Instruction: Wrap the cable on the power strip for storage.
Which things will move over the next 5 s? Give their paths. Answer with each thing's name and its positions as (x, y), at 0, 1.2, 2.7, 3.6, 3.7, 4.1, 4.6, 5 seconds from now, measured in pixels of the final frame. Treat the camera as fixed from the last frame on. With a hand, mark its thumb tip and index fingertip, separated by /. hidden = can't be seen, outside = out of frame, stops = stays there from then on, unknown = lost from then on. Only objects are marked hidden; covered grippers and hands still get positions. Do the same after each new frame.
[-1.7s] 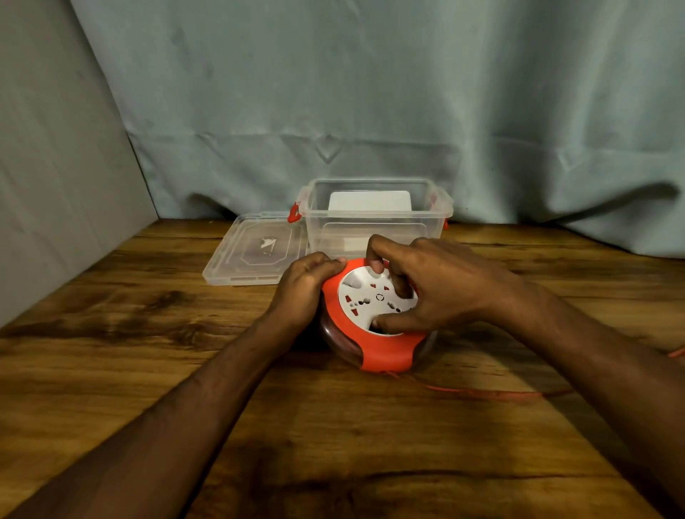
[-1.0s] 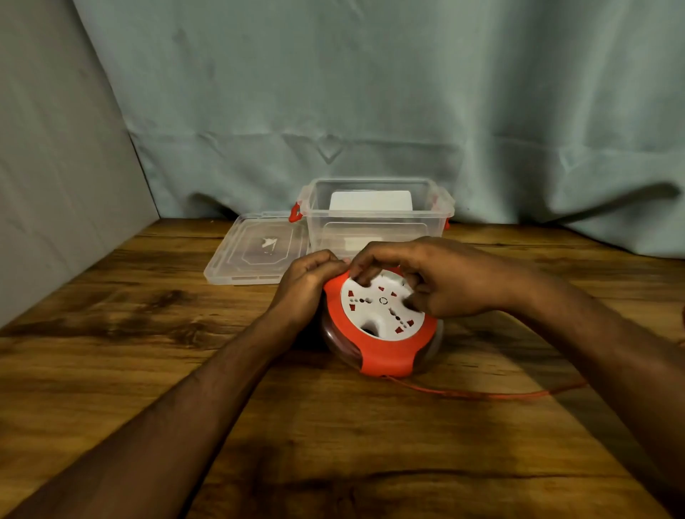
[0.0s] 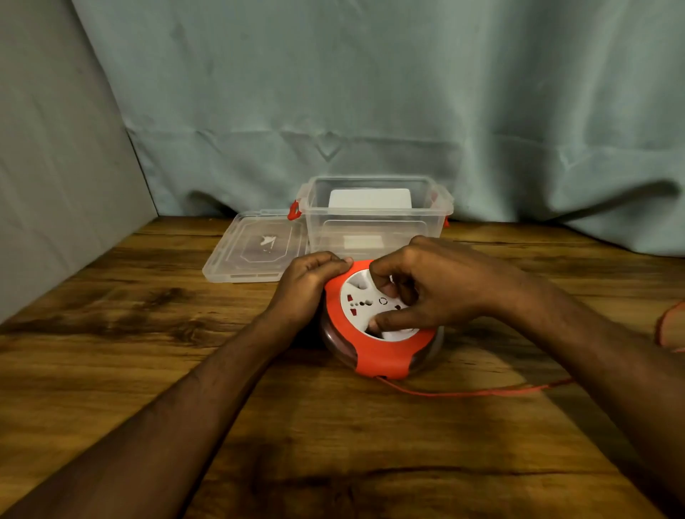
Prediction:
right hand: (372, 328)/(394, 295) (392, 331)/(360, 260) (404, 323)/(392, 268) (363, 311)/(402, 293) (376, 302)/(383, 281) (404, 319)/(354, 263) (372, 329)/(383, 291) (408, 308)/(351, 265)

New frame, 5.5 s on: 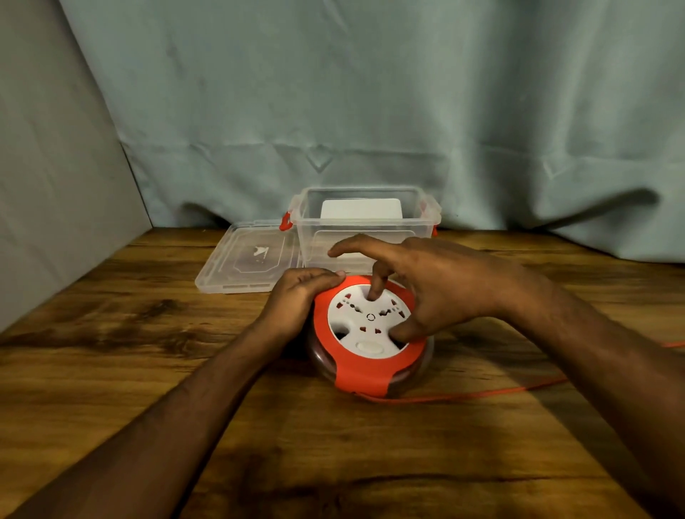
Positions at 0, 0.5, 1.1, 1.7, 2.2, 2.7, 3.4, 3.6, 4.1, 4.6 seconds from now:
left hand: (339, 272)/(349, 288) (338, 273)/(347, 289) (342, 275)/(348, 296) (342, 274)/(351, 293) (338, 271)/(347, 289) (319, 248)/(315, 281) (337, 270)/(334, 272) stops
right hand: (390, 340)/(332, 249) (349, 335)/(388, 326) (390, 332)/(347, 296) (391, 334)/(377, 271) (379, 344)/(384, 281) (378, 339)/(385, 284) (347, 321)/(408, 319) (363, 313)/(372, 301) (388, 335)/(385, 274) (359, 333)/(413, 316)

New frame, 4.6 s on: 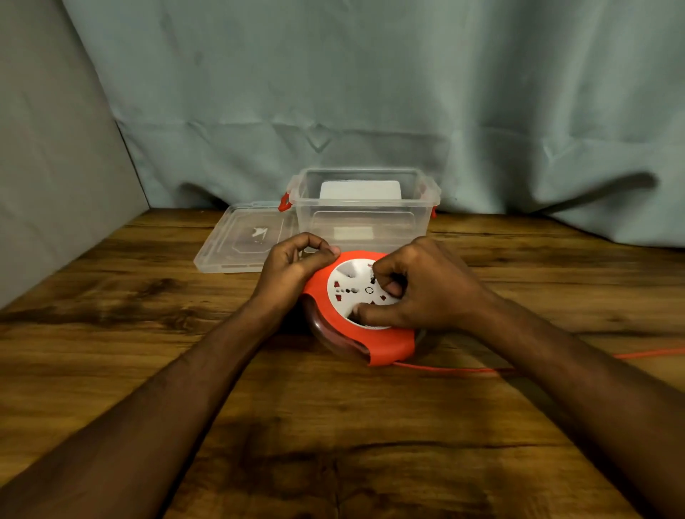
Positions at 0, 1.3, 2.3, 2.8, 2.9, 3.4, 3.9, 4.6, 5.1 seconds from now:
left hand: (335, 251)/(333, 253) (338, 255)/(337, 254) (338, 247)/(327, 211) (337, 246)/(326, 209) (338, 246)/(327, 210) (336, 248)/(327, 216) (336, 248)/(331, 225) stops
right hand: (356, 310)/(409, 294) (375, 327)/(378, 269) (397, 296)/(346, 240) (394, 306)/(355, 220) (391, 313)/(357, 224) (364, 314)/(407, 299) (345, 287)/(393, 304) (393, 300)/(359, 238) (389, 312)/(374, 241)

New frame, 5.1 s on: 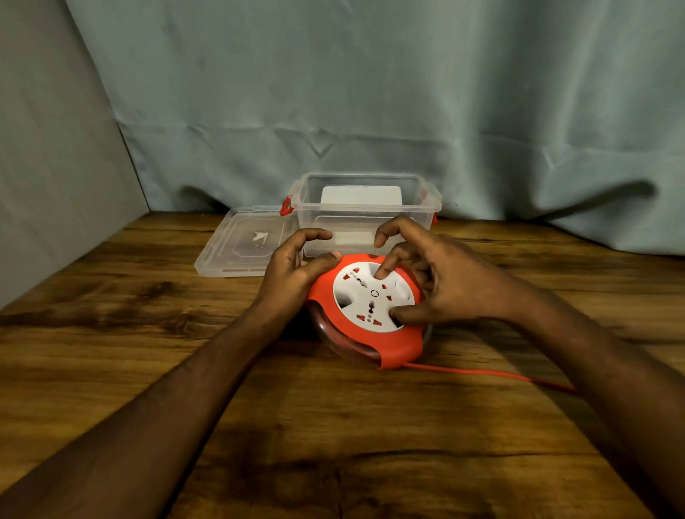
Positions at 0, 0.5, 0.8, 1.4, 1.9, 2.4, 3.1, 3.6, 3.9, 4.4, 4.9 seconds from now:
right hand: (391, 318)/(377, 246) (364, 316)/(405, 293) (357, 307)/(392, 295) (397, 307)/(357, 238) (391, 329)/(361, 248) (383, 332)/(383, 284) (360, 325)/(410, 301) (357, 313)/(398, 311) (399, 313)/(363, 268) (386, 332)/(374, 268) (375, 329)/(421, 303)

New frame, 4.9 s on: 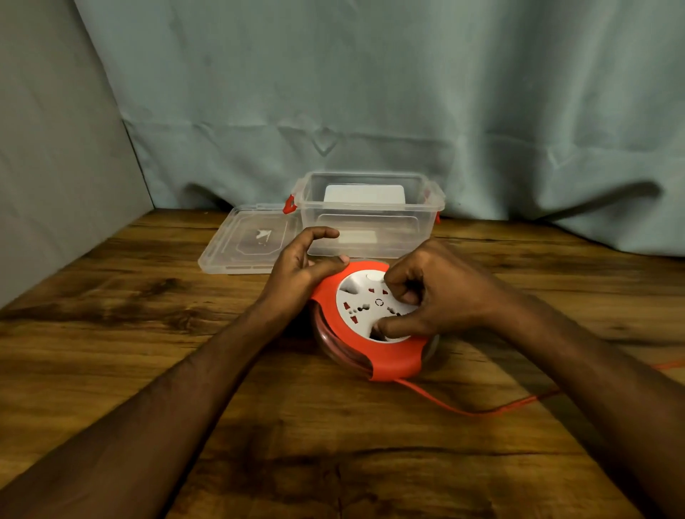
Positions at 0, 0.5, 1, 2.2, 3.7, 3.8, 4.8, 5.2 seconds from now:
left hand: (342, 256)/(338, 230) (343, 255)/(341, 232) (343, 256)/(351, 255) (346, 256)/(347, 242) (342, 256)/(355, 251) (341, 256)/(355, 250) (343, 257)/(356, 254) (344, 259)/(357, 256)
right hand: (376, 327)/(423, 302) (358, 316)/(415, 302) (392, 296)/(375, 272) (381, 328)/(427, 297) (400, 323)/(375, 242) (395, 327)/(380, 252) (408, 311)/(369, 257) (398, 329)/(388, 246)

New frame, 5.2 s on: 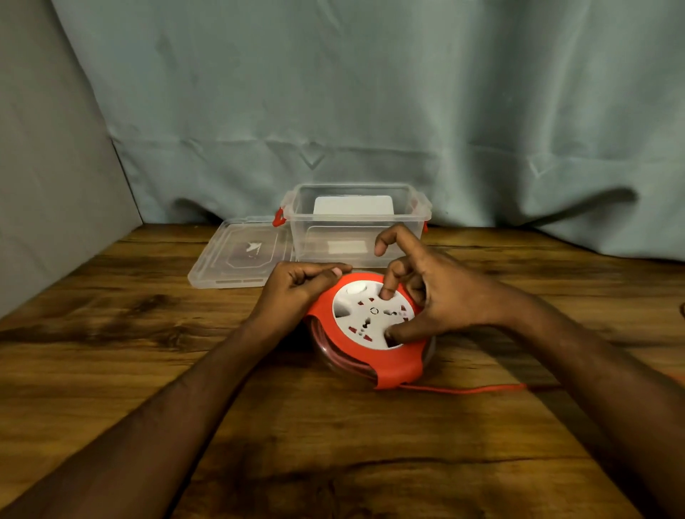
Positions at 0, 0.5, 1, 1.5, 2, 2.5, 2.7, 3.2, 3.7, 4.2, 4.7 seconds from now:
left hand: (334, 271)/(346, 267) (334, 270)/(347, 266) (330, 269)/(342, 265) (336, 270)/(351, 268) (338, 271)/(353, 269) (338, 272)/(353, 268) (337, 272)/(351, 269) (335, 272)/(350, 269) (341, 275)/(356, 272) (342, 267)/(354, 288) (337, 271)/(349, 290)
right hand: (389, 339)/(376, 258) (365, 337)/(400, 311) (362, 317)/(362, 284) (398, 324)/(368, 263) (380, 347)/(370, 269) (358, 343)/(397, 313) (349, 333)/(401, 320) (398, 324)/(363, 274) (397, 344)/(388, 278) (376, 345)/(389, 295) (353, 338)/(403, 314)

